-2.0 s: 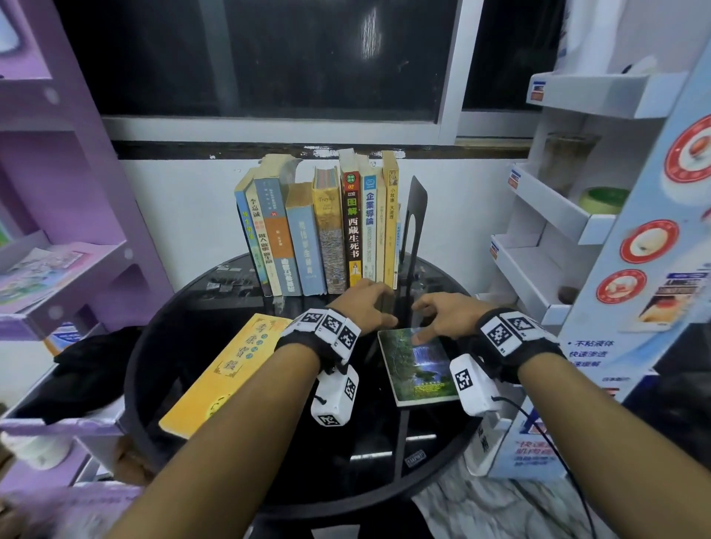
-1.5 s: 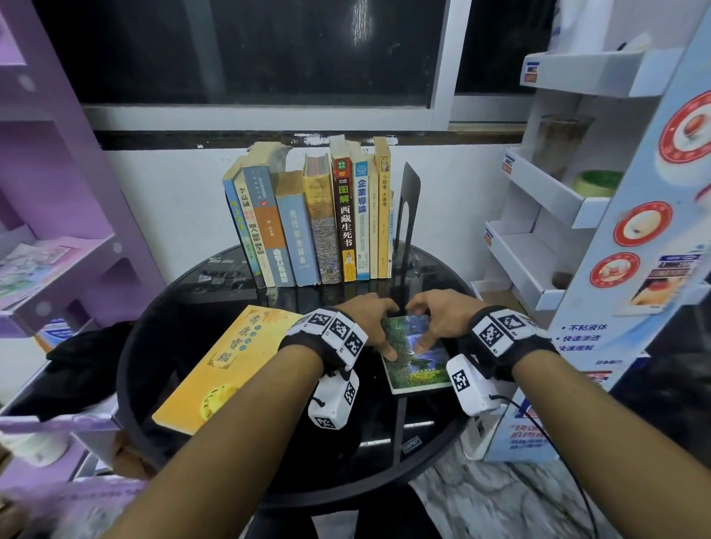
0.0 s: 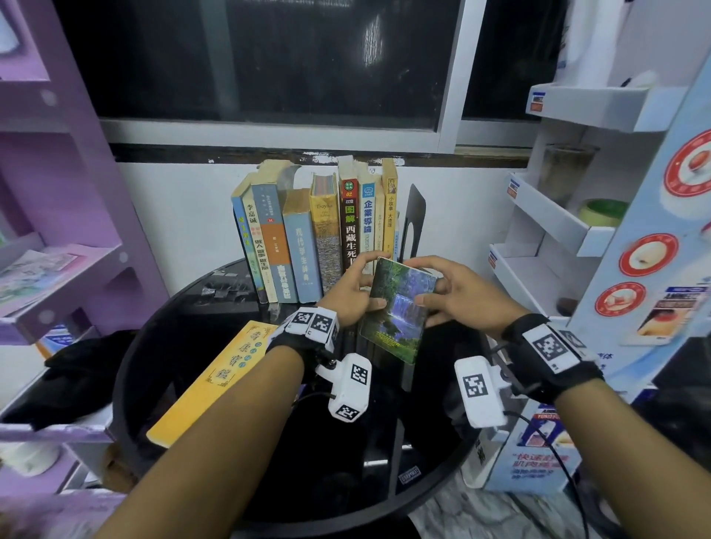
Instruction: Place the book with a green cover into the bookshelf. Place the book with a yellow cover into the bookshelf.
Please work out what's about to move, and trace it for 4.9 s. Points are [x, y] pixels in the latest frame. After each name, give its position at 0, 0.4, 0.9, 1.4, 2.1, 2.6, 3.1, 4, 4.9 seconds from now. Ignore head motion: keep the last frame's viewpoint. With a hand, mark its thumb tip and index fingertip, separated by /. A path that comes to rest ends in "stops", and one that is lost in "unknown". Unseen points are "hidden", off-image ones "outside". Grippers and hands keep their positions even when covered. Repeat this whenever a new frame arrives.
small green book with waterfall cover: [398, 310] [417, 300] [419, 278] [406, 268] [398, 266] [397, 267] [396, 266] stops
left hand: [382, 303]/[390, 258] [395, 266]/[395, 227] [407, 228]/[419, 193] [398, 230]/[401, 216] [394, 227]/[394, 215] [394, 226]/[393, 216] [395, 226]/[392, 215] [395, 225]/[395, 215] [381, 224]/[394, 219]
right hand: [415, 299]/[404, 266] [430, 283]/[420, 252] [431, 264]/[428, 237] [412, 254]/[408, 230] [392, 262]/[392, 232] [397, 275]/[390, 228] [394, 269]/[390, 228] [393, 264]/[390, 229] [394, 261]/[395, 219]

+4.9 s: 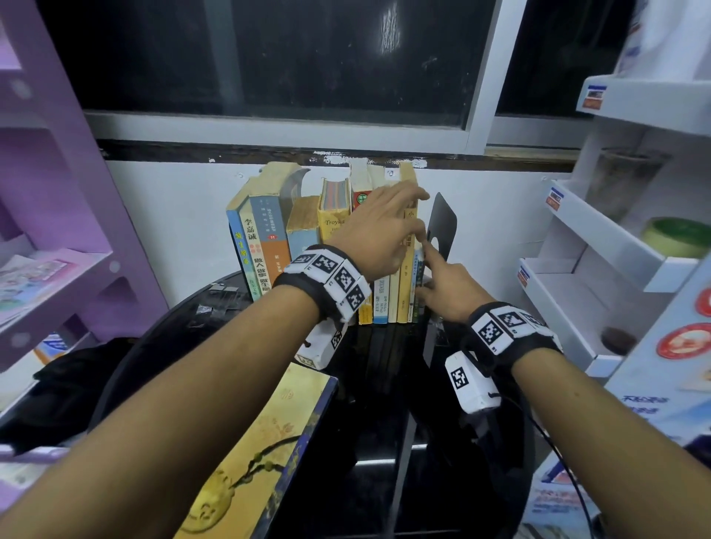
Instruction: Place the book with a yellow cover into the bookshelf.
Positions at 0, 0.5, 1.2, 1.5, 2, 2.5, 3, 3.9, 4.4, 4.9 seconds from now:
yellow book with dark blue spine: [264, 449] [264, 449] [256, 431] [260, 432] [263, 437] [261, 436] [259, 382] [258, 388] [306, 365] [431, 343]
left hand: [403, 246]/[419, 239] [325, 300]/[337, 281] [261, 411]/[242, 356] [246, 462]/[243, 363] [243, 473]/[240, 365] [241, 467]/[235, 363] [240, 349]/[228, 317] [224, 307]/[249, 286] [273, 269]/[284, 259] [387, 271]/[394, 242]
right hand: [416, 285]/[418, 236] [404, 326]/[406, 289] [278, 398]/[317, 354] [273, 435]/[311, 381] [271, 455]/[315, 400] [285, 436]/[309, 376] [272, 353]/[299, 304] [213, 380]/[224, 289] [299, 332]/[301, 253] [444, 297]/[443, 237]

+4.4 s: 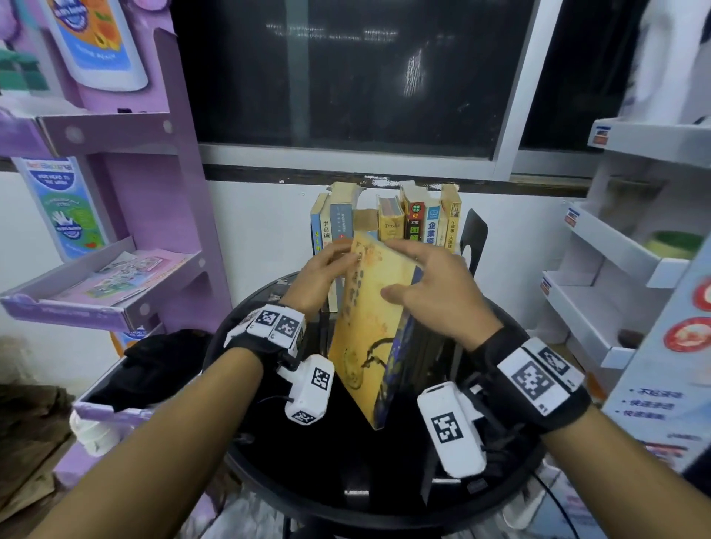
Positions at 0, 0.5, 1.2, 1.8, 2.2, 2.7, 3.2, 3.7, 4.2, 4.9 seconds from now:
yellow book with dark blue spine: [372, 328] [476, 314] [524, 260] [505, 241] [487, 228] [475, 226] [471, 244] [470, 248] [469, 247] [466, 243]
left hand: [356, 251]/[360, 247] [437, 258]/[441, 238] [452, 282]/[467, 263] [447, 273]/[457, 262] [440, 277]/[454, 262] [439, 278]/[454, 262] [442, 278]/[455, 262] [448, 274]/[459, 259] [452, 270]/[455, 259] [456, 269]/[456, 259]
right hand: [384, 286]/[384, 235] [483, 272]/[482, 231] [526, 225]/[526, 187] [508, 210]/[510, 175] [490, 204]/[500, 170] [479, 202]/[488, 174] [477, 220]/[483, 197] [472, 229]/[476, 204] [467, 231]/[467, 206] [468, 230]/[462, 219]

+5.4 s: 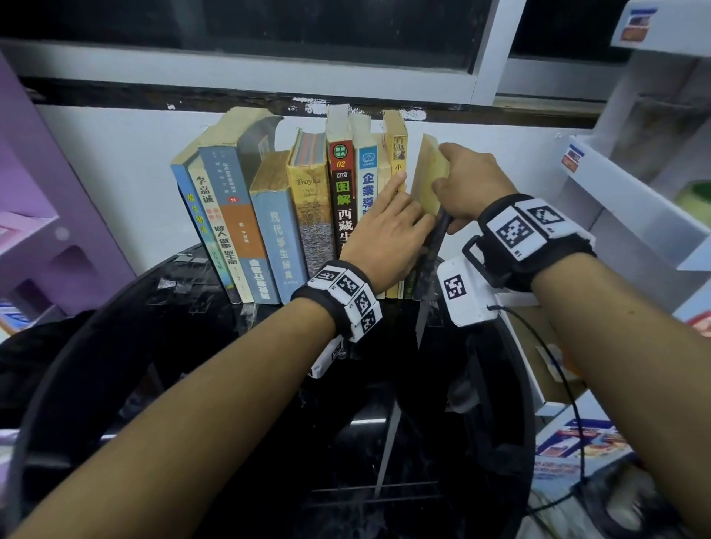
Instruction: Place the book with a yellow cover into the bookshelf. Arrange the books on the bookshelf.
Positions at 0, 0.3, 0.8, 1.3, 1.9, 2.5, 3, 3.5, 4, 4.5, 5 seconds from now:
small green book with waterfall cover: [411, 269] [411, 269] [411, 269] [411, 269] [411, 269] [418, 268] [410, 270] [410, 269] [413, 268] [420, 245] [420, 245]
yellow book with dark blue spine: [431, 206] [429, 207] [426, 204] [430, 217] [433, 220] [440, 224] [429, 226] [425, 226] [429, 226] [436, 211] [436, 211]
row of assorted upright books: [310, 211] [310, 211] [310, 211] [310, 211] [311, 220] [337, 221] [327, 221] [326, 221] [324, 222] [321, 209] [321, 209]
left hand: [421, 251]/[417, 228] [421, 254]/[415, 230] [419, 252]/[417, 232] [395, 266]/[412, 243] [227, 195]/[163, 132] [274, 235]/[225, 149] [250, 232]/[211, 164] [254, 232]/[214, 168] [251, 233]/[214, 165] [220, 246]/[191, 158] [188, 193]/[171, 118]
right hand: [447, 181]/[436, 165] [439, 181]/[434, 164] [439, 174]/[430, 151] [423, 171]/[442, 145] [402, 239]/[443, 182] [405, 241]/[444, 193] [399, 243]/[428, 191] [393, 240]/[423, 192] [398, 252]/[428, 197] [413, 265]/[434, 215] [306, 255]/[291, 190]

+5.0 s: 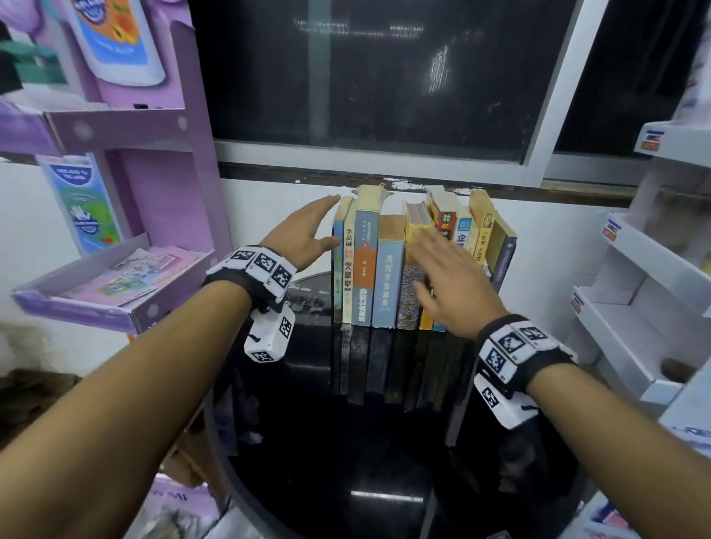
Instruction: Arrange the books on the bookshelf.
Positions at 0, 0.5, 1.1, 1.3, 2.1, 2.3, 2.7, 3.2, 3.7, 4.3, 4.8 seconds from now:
left hand: [340, 237]/[335, 193] [350, 224]/[350, 195] [345, 234]/[350, 213] [347, 235]/[350, 215] [383, 242]/[378, 200] [385, 243]/[379, 202] [392, 235]/[388, 191] [423, 241]/[430, 195] [419, 241]/[427, 213] [444, 224]/[439, 194] [455, 230]/[462, 202]
right hand: [414, 280]/[408, 238] [348, 323]/[328, 285] [351, 315]/[330, 281] [352, 314]/[330, 281] [385, 313]/[363, 278] [384, 314]/[363, 277] [393, 311]/[372, 271] [418, 321]/[397, 282] [416, 317]/[397, 278] [439, 314]/[416, 281] [433, 310]/[417, 274]

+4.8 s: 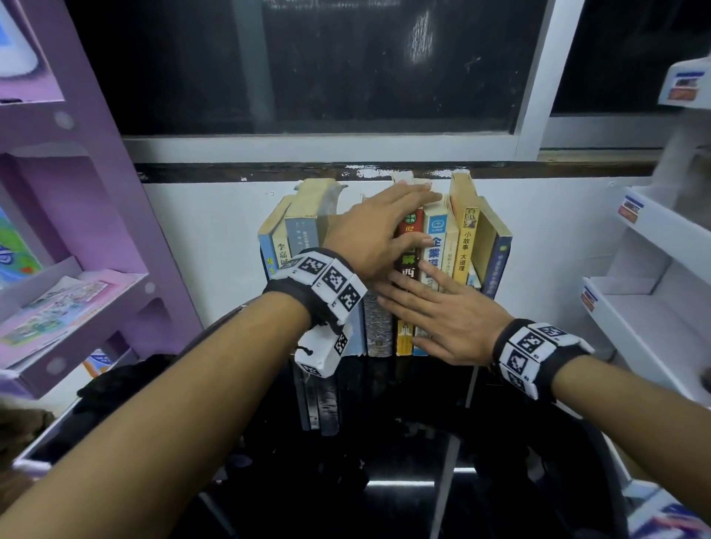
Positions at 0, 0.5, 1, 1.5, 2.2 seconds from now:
left hand: [428, 233]/[434, 194] [432, 235]/[434, 206] [471, 247]/[483, 199] [458, 239]/[473, 198] [457, 233]/[472, 205]
right hand: [408, 337]/[384, 291] [412, 339]/[386, 293] [440, 351]/[408, 305] stops

